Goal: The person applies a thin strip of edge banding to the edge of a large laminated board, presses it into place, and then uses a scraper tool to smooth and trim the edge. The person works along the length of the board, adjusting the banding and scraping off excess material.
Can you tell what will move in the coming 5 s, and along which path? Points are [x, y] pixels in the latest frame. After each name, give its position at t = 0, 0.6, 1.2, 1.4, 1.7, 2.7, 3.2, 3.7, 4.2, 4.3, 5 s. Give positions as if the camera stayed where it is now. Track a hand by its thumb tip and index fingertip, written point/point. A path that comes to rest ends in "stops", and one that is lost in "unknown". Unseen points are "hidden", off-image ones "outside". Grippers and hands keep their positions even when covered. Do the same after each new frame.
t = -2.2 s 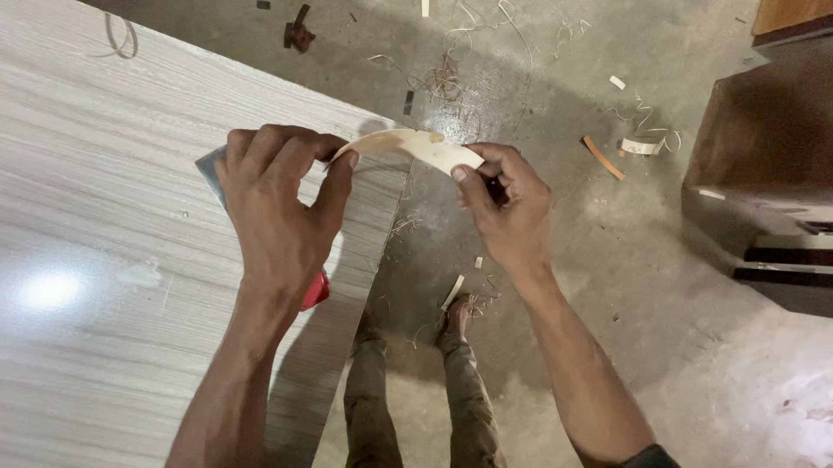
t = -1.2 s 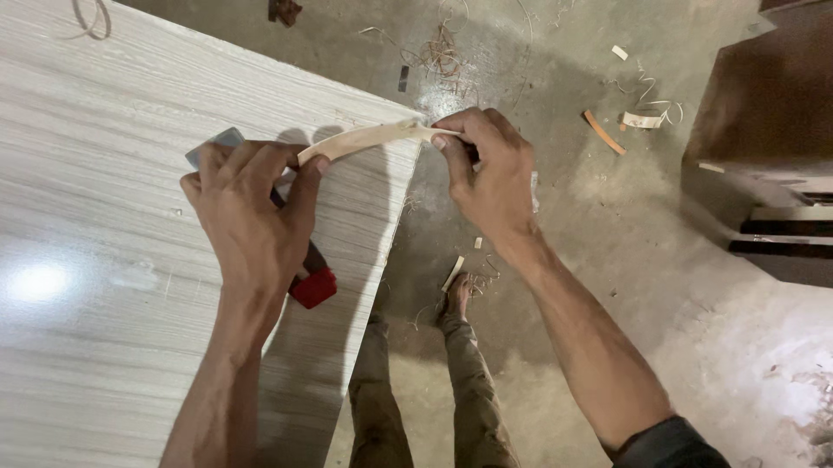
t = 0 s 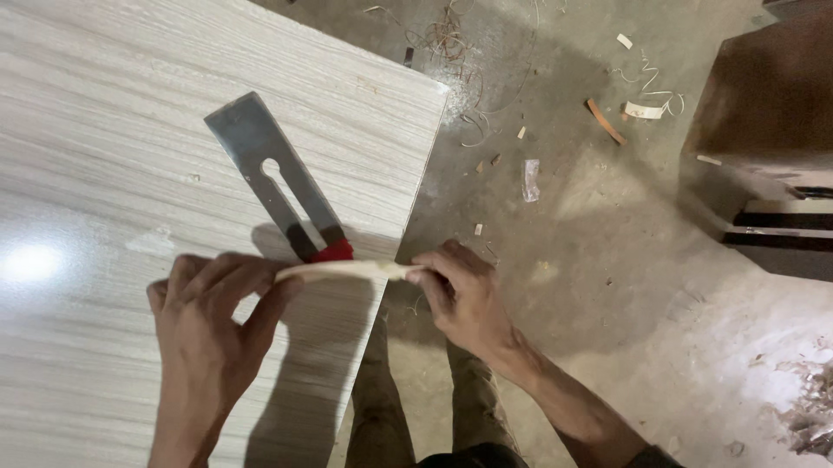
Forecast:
short curved edge banding strip: [354, 269] [642, 241] stops
metal scraper blade with red end: [280, 182] [280, 182] [280, 182] [280, 182] [280, 182] [280, 182] [280, 182] [280, 182] [280, 182] [280, 182] [274, 198]
left hand: [300, 289]/[277, 273] [41, 297]/[4, 278] [208, 160]/[187, 158] [217, 148]/[193, 146] [233, 157]/[209, 150] [242, 180]/[212, 165] [239, 162]/[209, 148] [237, 179]/[209, 163] [247, 170]/[212, 143] [243, 169]/[212, 145] [149, 155]/[153, 146]
right hand: [419, 281]/[412, 273] [669, 412]/[635, 394] [644, 51]/[560, 19] [522, 51]/[478, 53] [494, 67]/[446, 68] [461, 151]/[442, 129] [486, 201]/[431, 194] [537, 30]/[484, 32] [501, 49]/[458, 66] [461, 117]/[441, 131] [243, 203]/[289, 128]

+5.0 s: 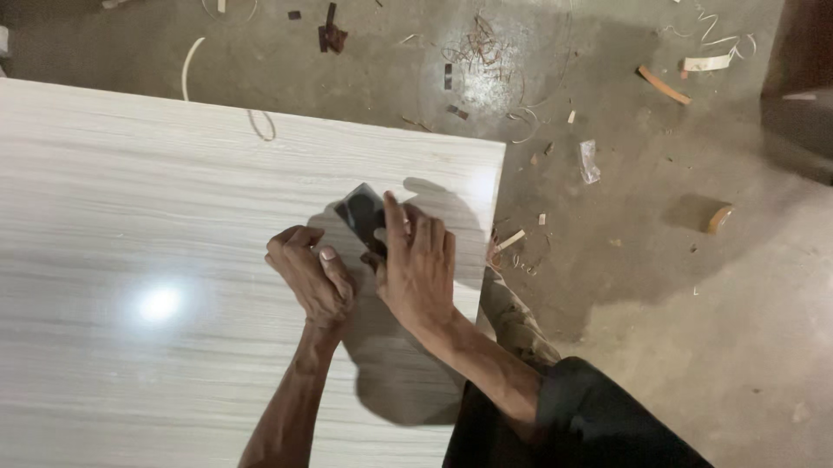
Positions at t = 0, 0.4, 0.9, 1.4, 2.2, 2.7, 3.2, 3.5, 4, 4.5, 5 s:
metal scraper blade with red end: [392, 247] [514, 339] [497, 373] [506, 328] [511, 276] [534, 212] [565, 188] [542, 204] [558, 170] [618, 206] [640, 238]
left hand: [326, 245]/[319, 233] [300, 239]/[304, 225] [358, 105]/[338, 62] [369, 98]/[341, 59] [373, 121]/[354, 80] [369, 113]/[359, 76] [369, 109]/[359, 80] [377, 103]/[358, 74] [385, 113]/[364, 90] [590, 169]/[519, 116] [626, 179]/[623, 178]
right hand: [372, 255]/[400, 199] [499, 323]/[522, 275] [449, 347]/[503, 304] [461, 282]/[501, 267] [466, 213]/[503, 200] [474, 172]/[517, 151] [490, 174]/[521, 133] [482, 167]/[518, 128] [482, 174]/[503, 121] [581, 219]/[643, 143] [622, 249]/[622, 188]

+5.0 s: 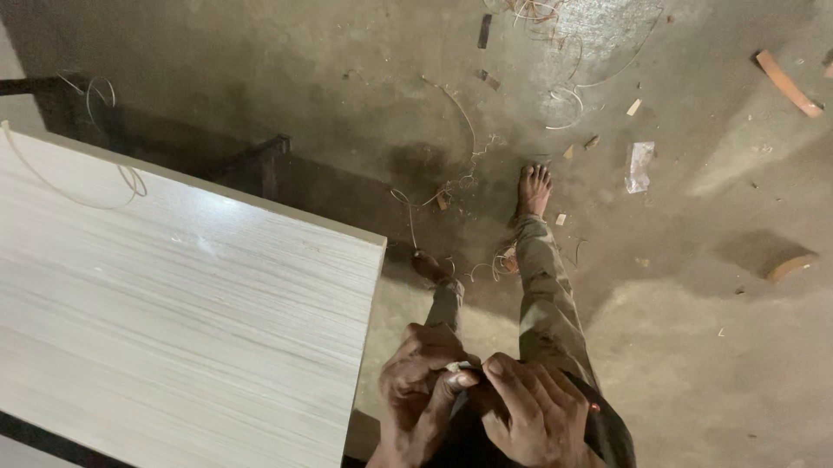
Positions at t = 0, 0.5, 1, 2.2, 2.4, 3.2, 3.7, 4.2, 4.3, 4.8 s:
metal scraper blade with red end: [523, 387] [484, 413] [370, 410] [385, 341] [387, 312] [420, 267] [532, 326] [571, 368] [541, 371] [395, 418]
left hand: [467, 370]/[470, 363] [39, 315]/[97, 298] [321, 238]/[344, 216] [351, 245]/[368, 232] [349, 249]/[367, 234] [340, 251]/[358, 231] [298, 211]/[297, 204] [192, 178]/[159, 153] [247, 208]/[211, 177] [304, 374]/[295, 357]
right hand: [500, 391]/[496, 348] [440, 409]/[453, 342] [374, 405]/[382, 353] [374, 327]/[384, 281] [383, 308]/[387, 265] [417, 260]/[428, 213] [551, 268]/[547, 271] [580, 289]/[571, 297] [538, 295]/[536, 295] [384, 387]/[395, 366]

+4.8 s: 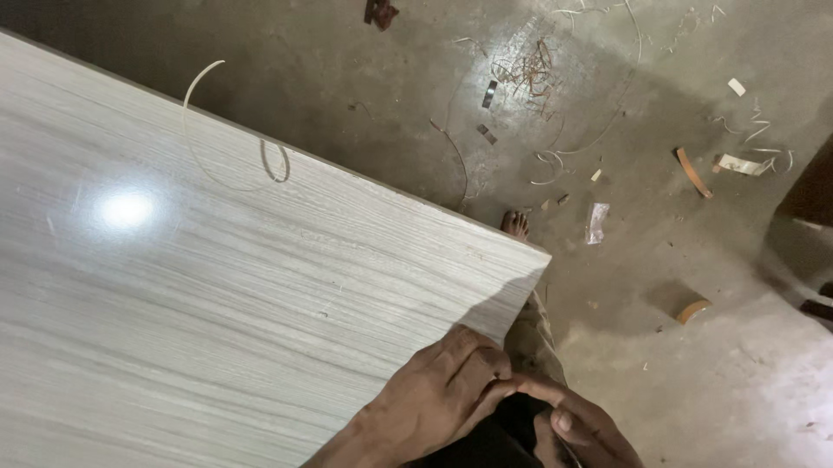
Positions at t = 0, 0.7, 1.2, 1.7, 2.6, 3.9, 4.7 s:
metal scraper blade with red end: [553, 436] [583, 417] [556, 361] [557, 334] [612, 295] [569, 242] [379, 152]
left hand: [508, 387]/[493, 369] [445, 265]/[440, 247] [519, 250]/[539, 223] [522, 257]/[506, 243] [526, 249]/[532, 185] unknown
right hand: [556, 401]/[517, 385] [550, 371]/[539, 331] [489, 307]/[569, 270] [515, 269]/[558, 250] [533, 269]/[547, 229] [485, 257]/[491, 196] [323, 185]/[324, 117]

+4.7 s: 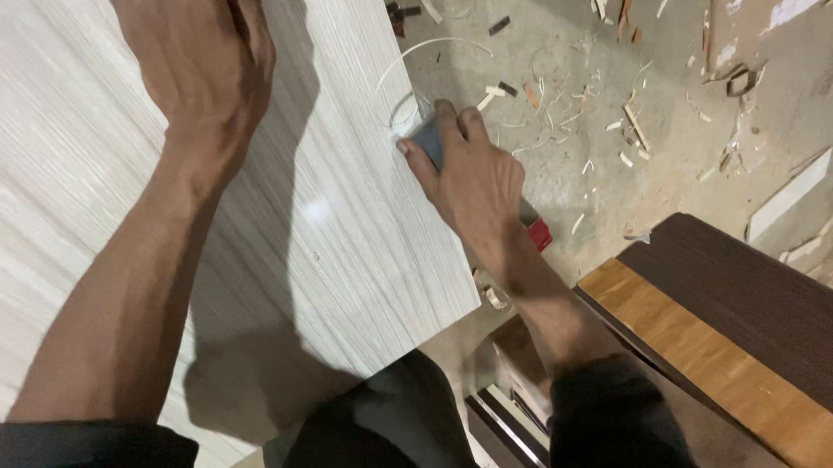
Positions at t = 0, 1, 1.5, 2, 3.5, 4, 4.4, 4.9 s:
metal scraper blade with red end: [475, 186] [400, 294] [496, 293] [486, 322] [452, 395] [448, 420] [348, 455] [363, 414]
right hand: [410, 168]/[448, 128] [313, 285]/[335, 246] [445, 279]/[473, 230] [433, 315]/[495, 256] [447, 372]/[461, 356] [435, 397]/[462, 370] [332, 410]/[380, 385] [372, 352]/[400, 357]

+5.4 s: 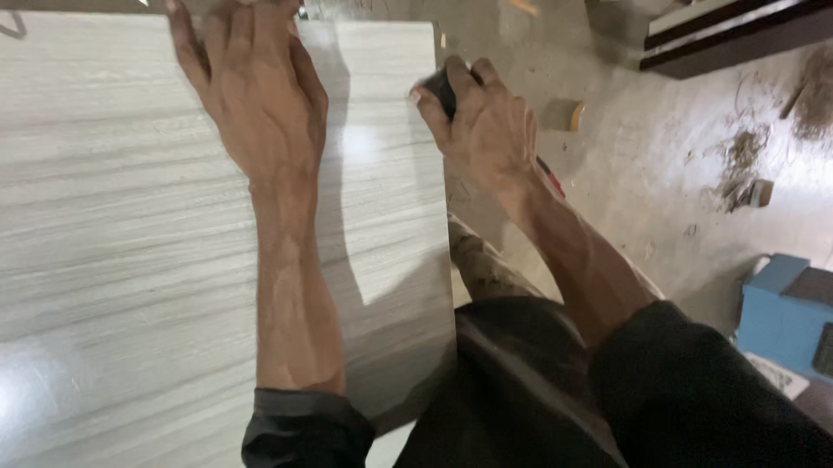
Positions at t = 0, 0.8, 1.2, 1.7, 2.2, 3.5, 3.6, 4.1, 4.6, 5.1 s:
metal scraper blade with red end: [488, 134] [504, 30] [600, 24] [723, 9] outside outside outside outside outside outside
left hand: [269, 32]/outside [290, 26]/[298, 7] outside outside outside [439, 154]/[427, 150] [437, 148]/[427, 148] [437, 147]/[430, 142] [451, 235]/[432, 256] [304, 275]/[306, 300]
right hand: [417, 96]/[448, 72] [413, 52]/outside [546, 25]/outside outside outside outside outside outside outside [118, 59]/outside

